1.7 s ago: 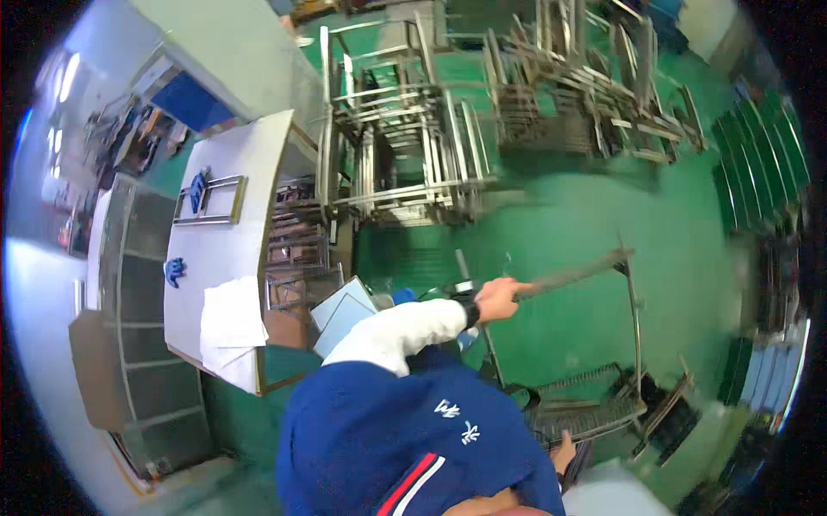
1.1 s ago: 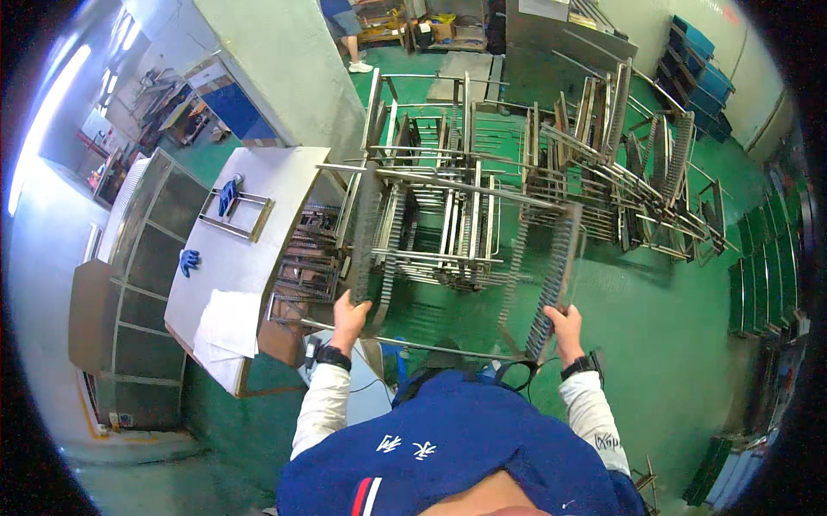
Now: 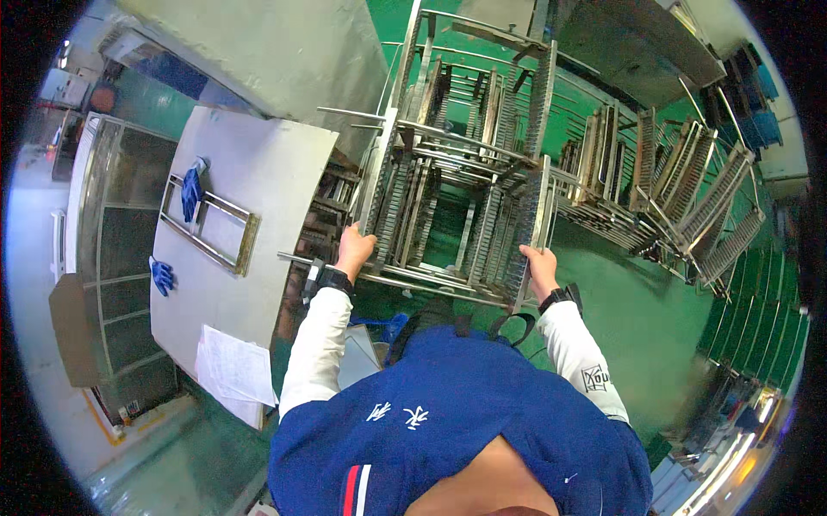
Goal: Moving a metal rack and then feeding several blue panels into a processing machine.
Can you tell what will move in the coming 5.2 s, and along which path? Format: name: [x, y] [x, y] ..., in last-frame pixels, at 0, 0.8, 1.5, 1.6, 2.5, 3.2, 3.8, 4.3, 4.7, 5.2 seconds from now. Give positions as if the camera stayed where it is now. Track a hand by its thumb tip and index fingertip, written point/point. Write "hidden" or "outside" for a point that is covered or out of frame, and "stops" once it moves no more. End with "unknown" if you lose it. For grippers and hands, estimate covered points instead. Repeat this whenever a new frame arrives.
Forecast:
empty slotted metal rack: [450, 213] [470, 215] [471, 243] [484, 245] [469, 223] [455, 234] [453, 221] [463, 207] [453, 227] [454, 222]
left hand: [372, 238]/[369, 227] [385, 259]/[378, 225] [431, 222]/[462, 196] [441, 220]/[467, 198] [485, 287]/[488, 276] [402, 244]/[378, 250] [394, 237]/[384, 241] [377, 204]/[365, 203] [373, 198]/[349, 182] [383, 184]/[364, 165]
right hand: [524, 248]/[530, 252] [532, 270]/[534, 271] [466, 301]/[461, 283] [499, 281]/[507, 260] [506, 256]/[523, 206] [514, 245]/[524, 195] [522, 245]/[533, 193] [548, 234]/[568, 188] [522, 244]/[535, 223] [519, 238]/[526, 227]

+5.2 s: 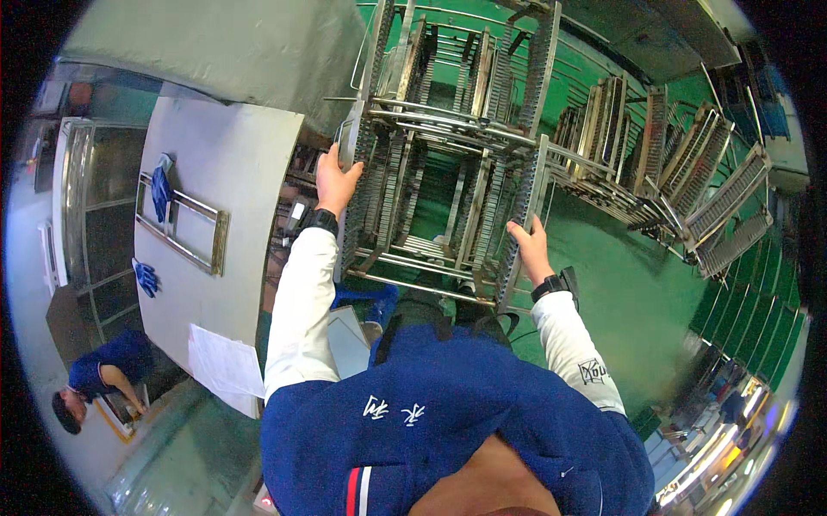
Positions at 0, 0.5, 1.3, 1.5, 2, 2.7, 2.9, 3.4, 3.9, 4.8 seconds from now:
left hand: [360, 166]/[337, 145] [341, 160]/[319, 141] [349, 172]/[326, 144] [344, 173]/[321, 145] [336, 175]/[312, 149] [335, 175]/[311, 149] [343, 172]/[320, 144] [353, 188]/[332, 154] [352, 190]/[327, 161] [350, 192]/[325, 166]
right hand: [512, 225]/[520, 211] [514, 224]/[523, 211] [511, 227]/[523, 213] [509, 233]/[528, 214] [524, 236]/[534, 219] [514, 236]/[527, 218] [515, 229]/[520, 223] [514, 220]/[539, 202] [513, 221]/[539, 203] [509, 230]/[539, 216]

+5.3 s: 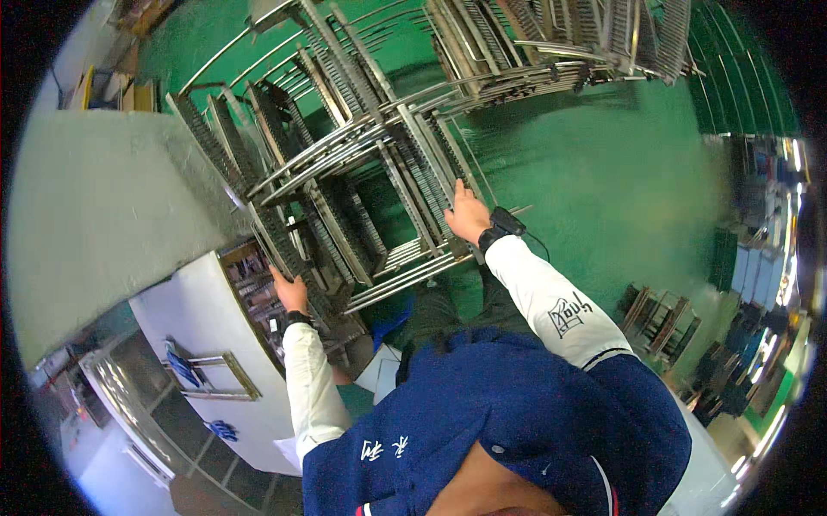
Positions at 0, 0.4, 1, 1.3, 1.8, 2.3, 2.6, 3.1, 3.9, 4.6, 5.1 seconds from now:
empty slotted metal rack: [358, 213] [349, 215] [340, 219] [343, 211] [306, 183] [353, 126] [374, 103] [348, 107] stops
left hand: [299, 277]/[270, 265] [318, 294]/[295, 284] [425, 280]/[413, 274] [418, 278]/[410, 278] [426, 266]/[418, 263] [522, 265]/[506, 259] [517, 258]/[508, 256] [484, 254]/[478, 248] [569, 286]/[564, 279] [613, 271]/[609, 263] [643, 302]/[641, 297]
right hand: [449, 211]/[464, 181] [447, 218]/[464, 186] [445, 218]/[461, 186] [434, 217]/[457, 186] [587, 255]/[584, 259] [602, 328]/[596, 331] [530, 337]/[524, 339] [550, 361]/[544, 362] [539, 381]/[537, 385] [594, 368]/[585, 369] [540, 379]/[537, 379]

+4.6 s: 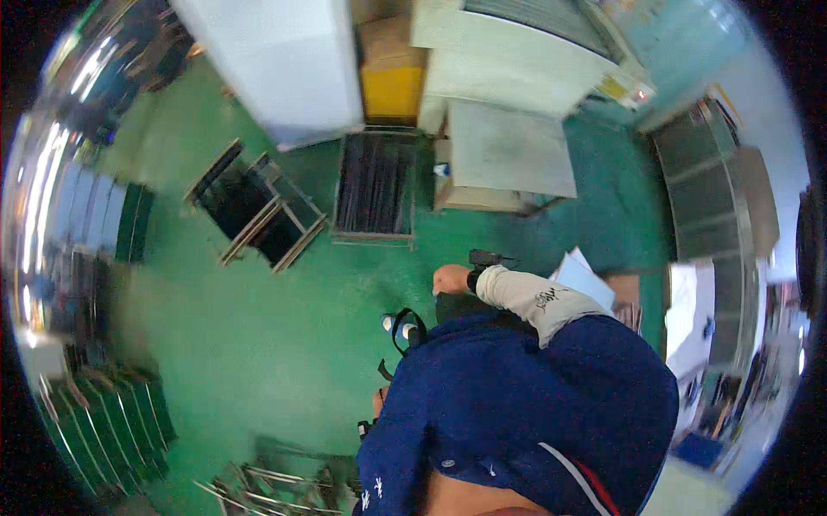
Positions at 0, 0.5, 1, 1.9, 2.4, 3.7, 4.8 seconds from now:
long pale blue panel: [579, 259] [579, 259] [579, 259] [579, 259] [621, 322] [599, 176] [541, 19]
wide pale blue panel: [581, 284] [581, 284] [581, 284] [581, 284] [590, 302] [611, 242] [606, 191]
left hand: [389, 384]/[389, 387] [350, 345]/[349, 346] [380, 271]/[380, 276] [530, 238]/[519, 238] [571, 259]/[564, 253] [553, 154]/[545, 149] outside
right hand: [436, 290]/[446, 288] [495, 289]/[498, 291] [495, 271]/[496, 272] [537, 330]/[532, 333] [544, 319]/[530, 326] [583, 299]/[571, 294] [593, 233]/[584, 232]

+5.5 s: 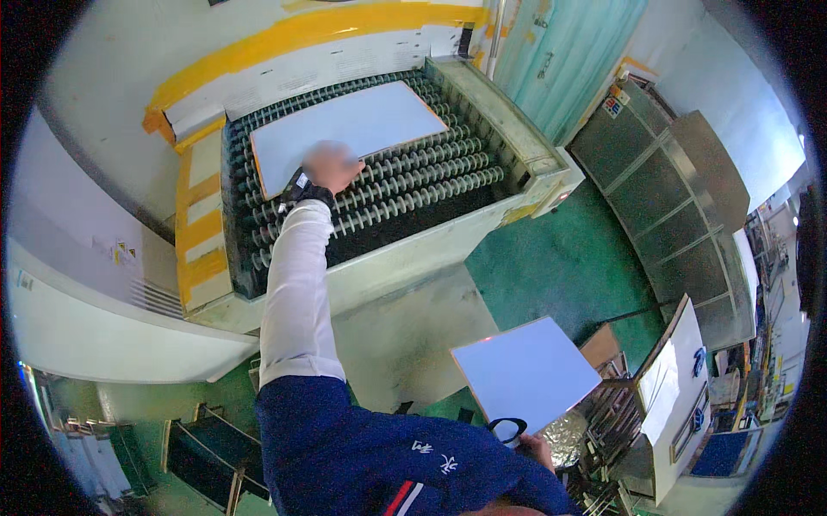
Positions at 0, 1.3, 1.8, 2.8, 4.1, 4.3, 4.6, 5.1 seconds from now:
long pale blue panel: [349, 129] [331, 110] [331, 110] [331, 110] hidden hidden hidden hidden
wide pale blue panel: [526, 377] [399, 190] [376, 187] [365, 167] stops
metal rack filled with panels: [307, 406] [307, 406] [307, 406] [307, 406] [305, 418] [305, 419] [312, 426] [344, 480]
left hand: [363, 166]/[342, 146] [376, 430]/[380, 433] [405, 463]/[410, 463] [352, 495]/[356, 497] [330, 471]/[343, 472] [327, 471]/[337, 467] [333, 479]/[339, 474] outside
right hand: [521, 437]/[521, 440] [383, 260]/[383, 272] [348, 257]/[343, 273] [341, 406]/[347, 415] [295, 346]/[301, 337] [289, 344]/[294, 332] [293, 345]/[302, 345] [316, 396]/[325, 395]

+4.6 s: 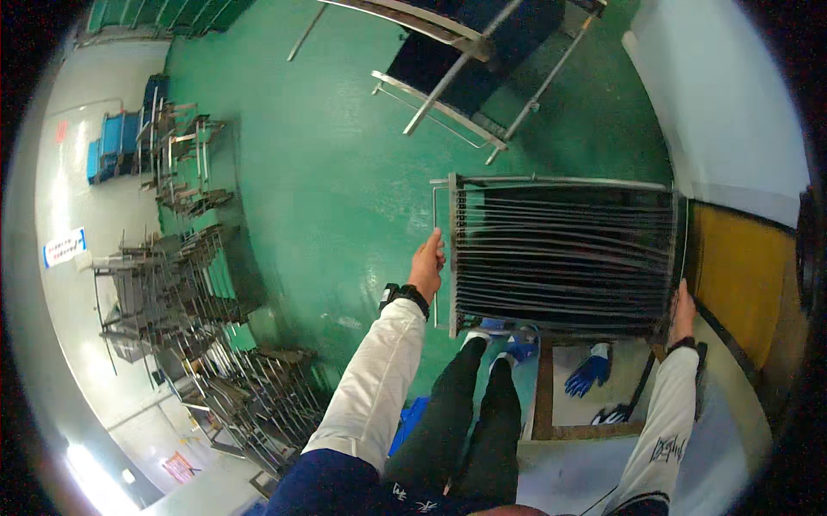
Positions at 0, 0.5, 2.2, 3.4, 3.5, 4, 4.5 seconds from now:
metal rack filled with panels: [562, 258] [441, 327] outside outside stops
left hand: [436, 232]/[442, 243] [295, 319]/[306, 325] [654, 472]/[637, 465] [481, 413]/[481, 374] [431, 398]/[431, 367] [389, 423]/[396, 404] [462, 468]/[467, 443]
right hand: [685, 279]/[676, 291] [614, 309]/[609, 327] outside outside outside outside outside

